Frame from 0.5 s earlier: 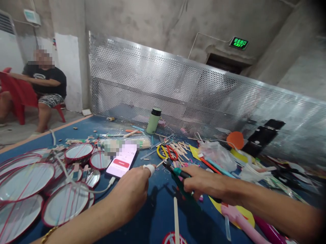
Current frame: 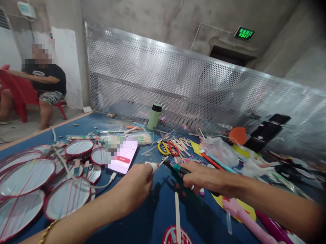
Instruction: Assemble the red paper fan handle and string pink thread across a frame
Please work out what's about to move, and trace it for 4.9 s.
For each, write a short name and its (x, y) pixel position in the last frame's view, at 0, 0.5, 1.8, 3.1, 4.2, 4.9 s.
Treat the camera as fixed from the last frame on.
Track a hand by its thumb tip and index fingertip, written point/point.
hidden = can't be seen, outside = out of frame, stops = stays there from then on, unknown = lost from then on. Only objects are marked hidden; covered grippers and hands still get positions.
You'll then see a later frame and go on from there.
green-handled cutting pliers: (178, 169) (179, 171) (181, 172) (179, 176) (180, 177) (182, 180)
thin wooden stick: (161, 163) (162, 165) (165, 166) (163, 172) stops
left hand: (153, 175)/(157, 186) (153, 177)/(154, 188) (161, 172)/(164, 178) (156, 179)/(155, 188) stops
right hand: (185, 188)/(175, 186) (186, 187)/(181, 188) (182, 188)/(183, 193) (173, 182)/(182, 196) (172, 183)/(180, 197) (173, 184)/(183, 200)

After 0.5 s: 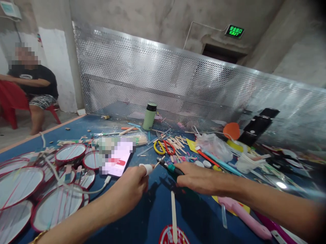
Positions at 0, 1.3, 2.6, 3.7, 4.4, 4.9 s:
green-handled cutting pliers: (173, 170) (176, 171) (175, 175) (175, 176) (177, 178) (177, 180)
thin wooden stick: (156, 165) (161, 166) (159, 172) stops
left hand: (148, 178)/(149, 189) (156, 172)/(159, 178) (151, 179)/(151, 188) (151, 181)/(151, 186) (151, 182)/(151, 187) (149, 183)/(150, 188)
right hand: (181, 186)/(176, 186) (177, 187)/(178, 191) (168, 181)/(178, 195) (167, 182)/(176, 195) (169, 183)/(179, 198) (169, 183)/(178, 197)

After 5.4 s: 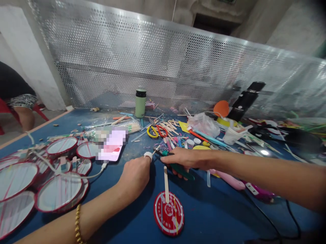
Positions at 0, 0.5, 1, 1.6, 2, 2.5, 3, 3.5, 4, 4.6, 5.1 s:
green-handled cutting pliers: (168, 155) (168, 156) (167, 156) (168, 156) (166, 156) (167, 156) (167, 156) (168, 158) (166, 156) (170, 150) (181, 121)
thin wooden stick: (154, 152) (154, 152) (152, 152) (153, 153) (154, 154) (154, 154) (154, 154) (156, 154) (153, 154) (147, 152) (147, 145)
left hand: (144, 163)/(147, 167) (144, 162)/(147, 167) (143, 164)/(148, 167) (143, 163)/(147, 167) (143, 164)/(147, 167) (143, 166)/(147, 168) (143, 165)/(147, 168) (143, 165)/(147, 168) (144, 165)/(149, 169) (138, 157)/(139, 161) (139, 150)/(141, 152)
right hand: (161, 160)/(171, 170) (162, 161)/(170, 170) (161, 161)/(170, 170) (162, 161)/(170, 170) (159, 159)/(172, 171) (162, 160)/(171, 170) (163, 161)/(171, 171) (161, 160)/(171, 171) (163, 162)/(172, 170) (166, 156)/(174, 164) (177, 127)/(181, 128)

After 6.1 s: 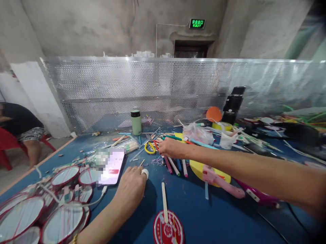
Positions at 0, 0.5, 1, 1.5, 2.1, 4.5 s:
red round fan with wooden handle: (169, 230) (169, 230) (169, 230) (169, 230) (169, 230) (171, 221)
thin wooden stick: (142, 163) (141, 165) (139, 164) (140, 166) (136, 170) (136, 170)
short cut piece of wooden stick: hidden hidden hidden (161, 154) (160, 184) (167, 229)
left hand: (142, 175)/(142, 181) (147, 179)/(146, 185) (145, 181)/(146, 183) (154, 178)/(156, 177) (160, 185)/(159, 192) (156, 230)/(162, 226)
right hand: (161, 156)/(161, 152) (162, 164)/(163, 162) (160, 159)/(163, 162) (164, 162)/(163, 164) (167, 185)/(167, 187) unknown

